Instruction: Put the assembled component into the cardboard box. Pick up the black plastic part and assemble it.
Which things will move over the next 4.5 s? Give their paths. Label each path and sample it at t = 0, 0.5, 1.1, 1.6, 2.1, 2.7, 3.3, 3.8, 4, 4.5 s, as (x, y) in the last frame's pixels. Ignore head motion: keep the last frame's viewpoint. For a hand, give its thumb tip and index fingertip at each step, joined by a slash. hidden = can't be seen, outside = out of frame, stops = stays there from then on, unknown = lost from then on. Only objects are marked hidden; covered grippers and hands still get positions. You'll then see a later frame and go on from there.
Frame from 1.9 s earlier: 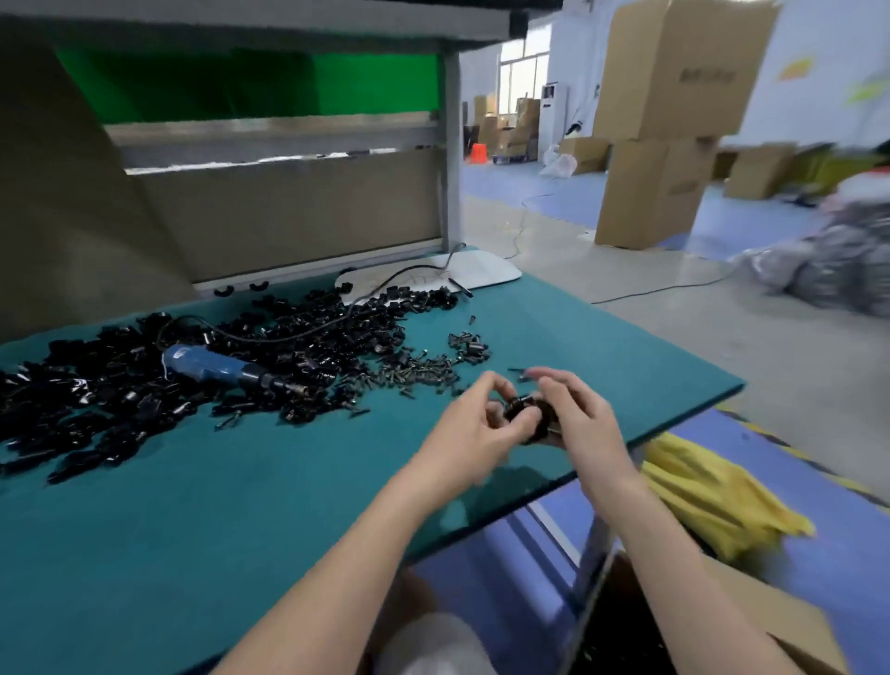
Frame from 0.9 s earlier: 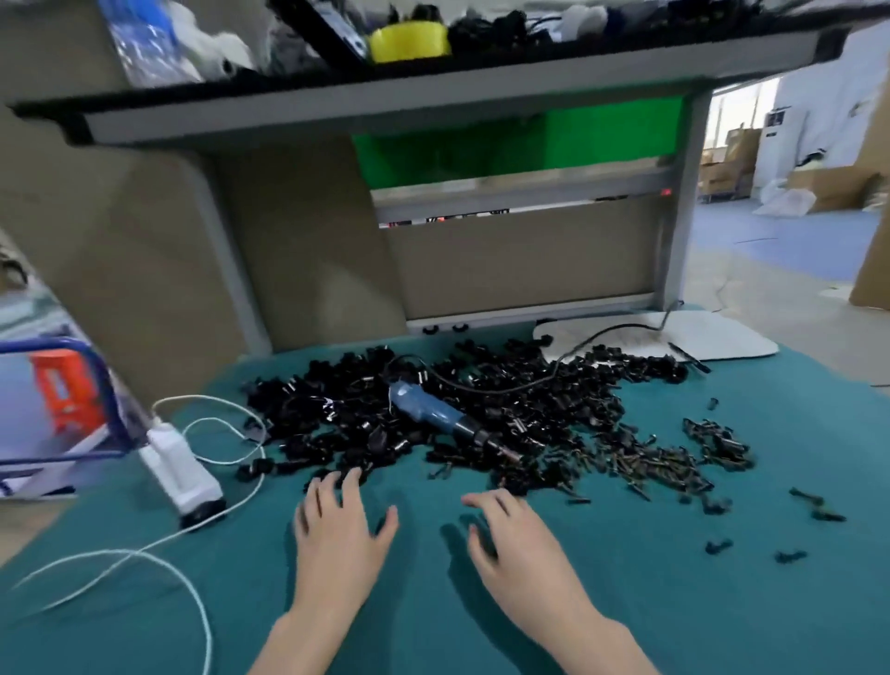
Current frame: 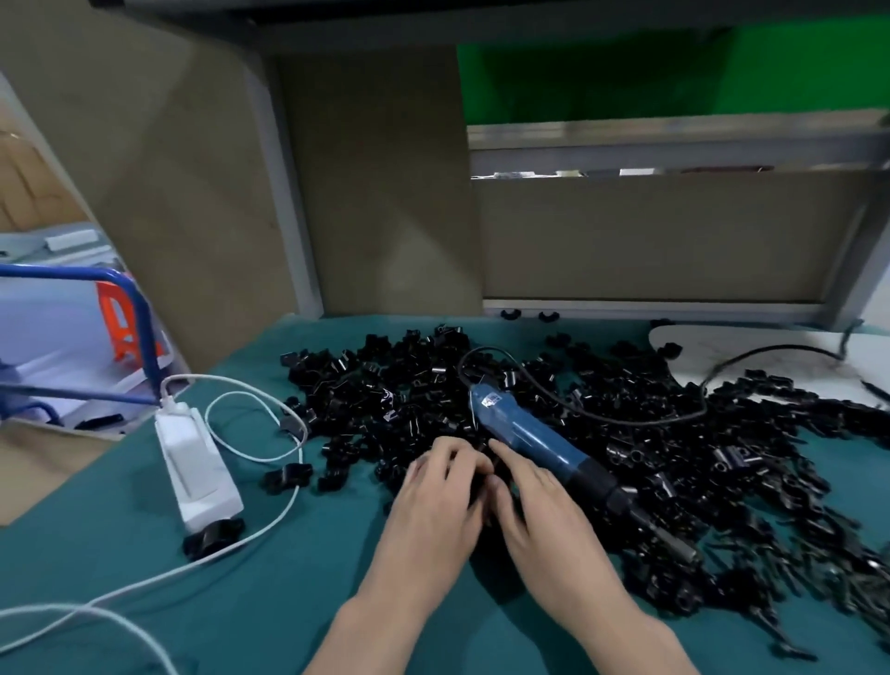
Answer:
black plastic clamp half: hidden (560, 449) (615, 559) (653, 549) (629, 542) (630, 541) (634, 543) (636, 543) (638, 549) (669, 554)
black plastic clamp half: hidden (501, 459) (546, 532) (589, 602) (601, 530) (612, 539) (618, 538) (621, 547) (623, 552) (655, 560)
left hand: (487, 489)/(487, 472) (506, 475)/(505, 447) (526, 501)/(535, 480) (599, 591)/(568, 581) (600, 535)/(594, 505) (625, 547)/(613, 520) (640, 550)/(618, 519) (644, 573)/(629, 554) (652, 583)/(626, 572) (671, 603)/(649, 550)
right hand: (490, 477)/(484, 431) (588, 442)/(557, 432) (614, 546)/(581, 531) (650, 518)/(608, 511) (629, 519)/(605, 505) (637, 530)/(607, 506) (635, 530)/(607, 507) (653, 527)/(609, 517) (653, 529)/(606, 526) (678, 527)/(645, 514)

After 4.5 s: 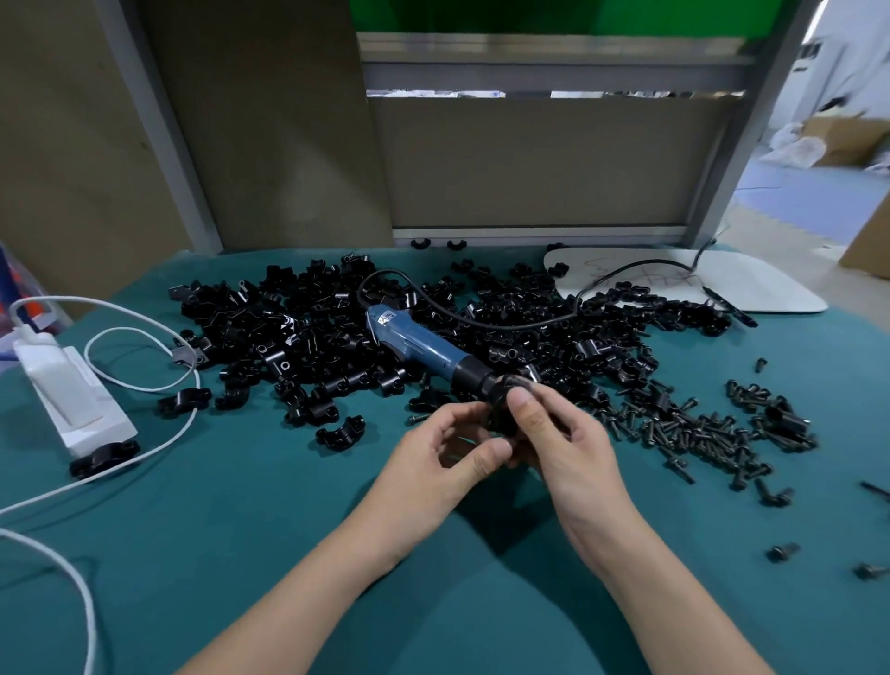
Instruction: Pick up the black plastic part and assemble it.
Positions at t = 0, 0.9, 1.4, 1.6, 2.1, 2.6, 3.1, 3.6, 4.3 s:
black plastic clamp half: (509, 412) (698, 419) (678, 426) (634, 449) (613, 463) (612, 466) (611, 471) stops
black plastic clamp half: (499, 418) (682, 414) (662, 425) (617, 447) (593, 464) (591, 468) (587, 472) stops
left hand: (507, 446)/(501, 415) (559, 408)/(575, 404) (599, 376)/(612, 364) (569, 419)/(576, 409) (562, 437)/(569, 425) (574, 447)/(580, 432) (568, 452)/(572, 439) (569, 441)/(568, 469) (568, 444)/(577, 454)
right hand: (511, 386)/(494, 385) (722, 398)/(674, 394) (693, 401)/(649, 400) (646, 424)/(601, 420) (608, 444)/(584, 425) (598, 456)/(579, 434) (594, 460)/(575, 442) stops

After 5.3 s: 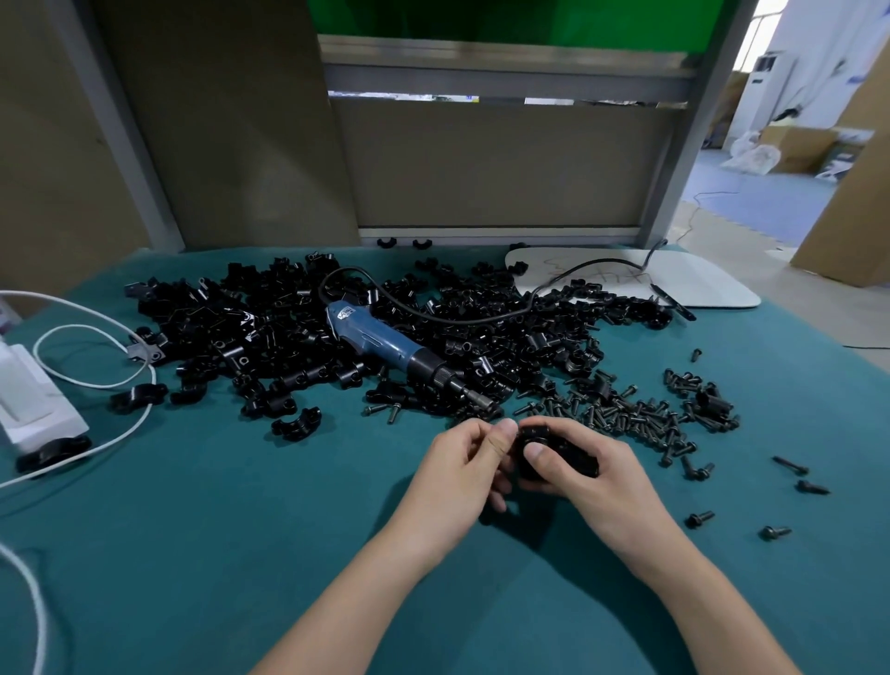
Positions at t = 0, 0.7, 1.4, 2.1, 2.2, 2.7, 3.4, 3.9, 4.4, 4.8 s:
black plastic clamp half: (545, 452) (543, 455) (716, 404) (675, 400) (634, 403) (573, 426) (561, 428) (556, 430) (540, 442) (534, 454)
black plastic clamp half: (523, 455) (521, 456) (701, 396) (661, 395) (620, 399) (558, 425) (546, 423) (541, 429) (526, 442) (520, 454)
small dark screw: hidden hidden hidden hidden hidden (539, 434) (534, 436) (527, 438) (517, 422) (514, 429)
left hand: (510, 420)/(514, 453) (507, 422)/(509, 460) (569, 425)/(566, 425) (584, 388)/(581, 394) (553, 392)/(562, 399) (533, 430)/(548, 422) (538, 438)/(538, 447) (530, 440)/(530, 446) (513, 424)/(524, 414) (505, 426)/(522, 424)
right hand: (532, 447)/(516, 427) (526, 451)/(511, 427) (737, 382)/(698, 375) (693, 384)/(654, 376) (649, 387)/(605, 380) (576, 405)/(544, 404) (553, 412)/(534, 400) (551, 419)/(535, 399) (538, 430)/(517, 412) (527, 438)/(504, 426)

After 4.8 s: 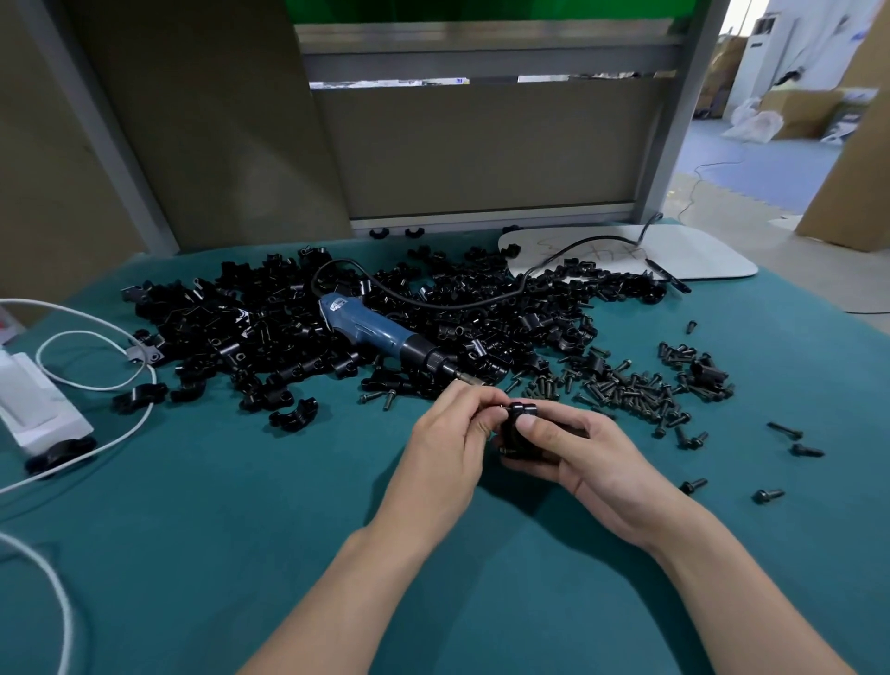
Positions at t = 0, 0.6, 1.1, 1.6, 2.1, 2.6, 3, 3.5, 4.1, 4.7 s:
black plastic clamp half: (524, 430) (527, 429) (528, 430) (530, 429) (528, 432) (545, 415) stops
black plastic clamp half: (510, 431) (511, 432) (510, 433) (510, 431) (511, 434) (533, 415) stops
left hand: (496, 405)/(512, 402) (504, 402)/(505, 407) (493, 392)/(497, 423) (497, 396)/(498, 419) (502, 407)/(505, 418) (525, 428)/(526, 425) (522, 433)/(527, 430) (525, 435)/(528, 429) (528, 424)/(522, 420) (526, 424)/(520, 432)
right hand: (515, 415)/(495, 405) (520, 416)/(497, 401) (520, 420)/(500, 402) (519, 421)/(500, 401) (519, 423)/(499, 406) (546, 401)/(517, 401) (544, 403)/(515, 404) (541, 404)/(515, 404) (543, 402)/(515, 401) (544, 402)/(519, 394)

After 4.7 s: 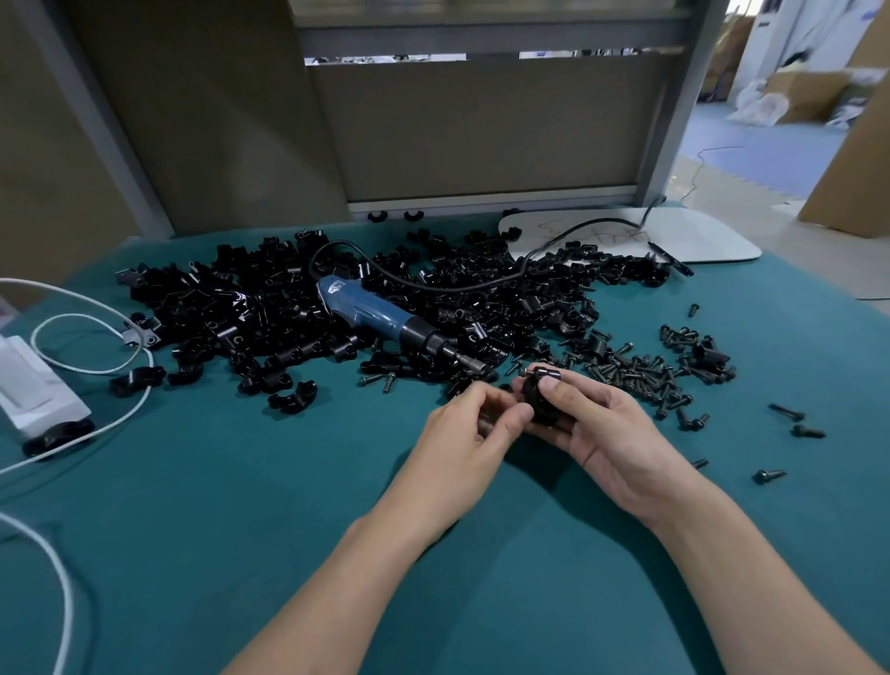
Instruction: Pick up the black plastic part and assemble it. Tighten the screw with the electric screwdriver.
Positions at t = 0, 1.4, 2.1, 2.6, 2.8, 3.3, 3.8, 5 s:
blue electric screwdriver: (388, 320) (388, 320) (388, 320) (388, 318) (395, 305) (419, 260) (428, 286) (437, 289)
black plastic clamp half: (545, 397) (535, 413) (534, 415) (558, 381) (565, 374) (577, 362) (578, 365) (582, 368)
black plastic clamp half: (533, 397) (513, 416) (514, 419) (547, 382) (552, 375) (566, 362) (566, 366) (569, 370)
left hand: (527, 405)/(521, 413) (501, 378)/(507, 397) (505, 388)/(501, 413) (403, 285)/(387, 322) (413, 286)/(400, 303) (429, 219)/(423, 232) (440, 251)/(432, 262) (450, 255)/(438, 261)
right hand: (546, 383)/(520, 375) (522, 401)/(504, 384) (523, 405)/(503, 390) (564, 365)/(546, 354) (569, 357)/(551, 350) (582, 349)/(568, 339) stops

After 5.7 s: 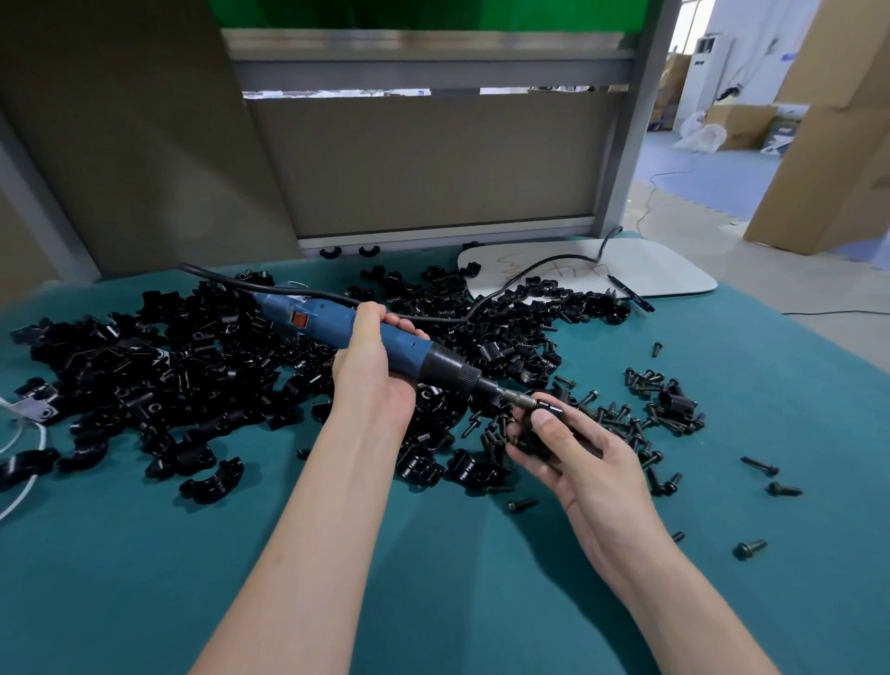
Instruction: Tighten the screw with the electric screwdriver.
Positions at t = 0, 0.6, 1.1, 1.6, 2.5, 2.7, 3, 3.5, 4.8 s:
blue electric screwdriver: (382, 341) (383, 351) (355, 364) (385, 352) (396, 360) (397, 360) (400, 360) (399, 361) (363, 406)
black plastic clamp half: (547, 429) (554, 427) (553, 425) (555, 426) (559, 428) (560, 428) (563, 428) (562, 429) (601, 495)
black plastic clamp half: (533, 431) (533, 431) (529, 427) (544, 427) (547, 429) (548, 429) (552, 430) (551, 430) (582, 484)
left hand: (401, 310)/(388, 319) (395, 318)/(382, 326) (361, 326)/(359, 336) (395, 316)/(388, 328) (406, 325)/(400, 336) (408, 325)/(402, 337) (412, 326)/(406, 338) (411, 329)/(405, 339) (619, 494)/(606, 453)
right hand: (543, 418)/(528, 397) (539, 415)/(532, 387) (530, 419)/(526, 391) (563, 409)/(549, 397) (564, 411)/(551, 398) (565, 411)/(551, 400) (568, 410)/(555, 400) (566, 412)/(553, 403) (602, 453)/(587, 448)

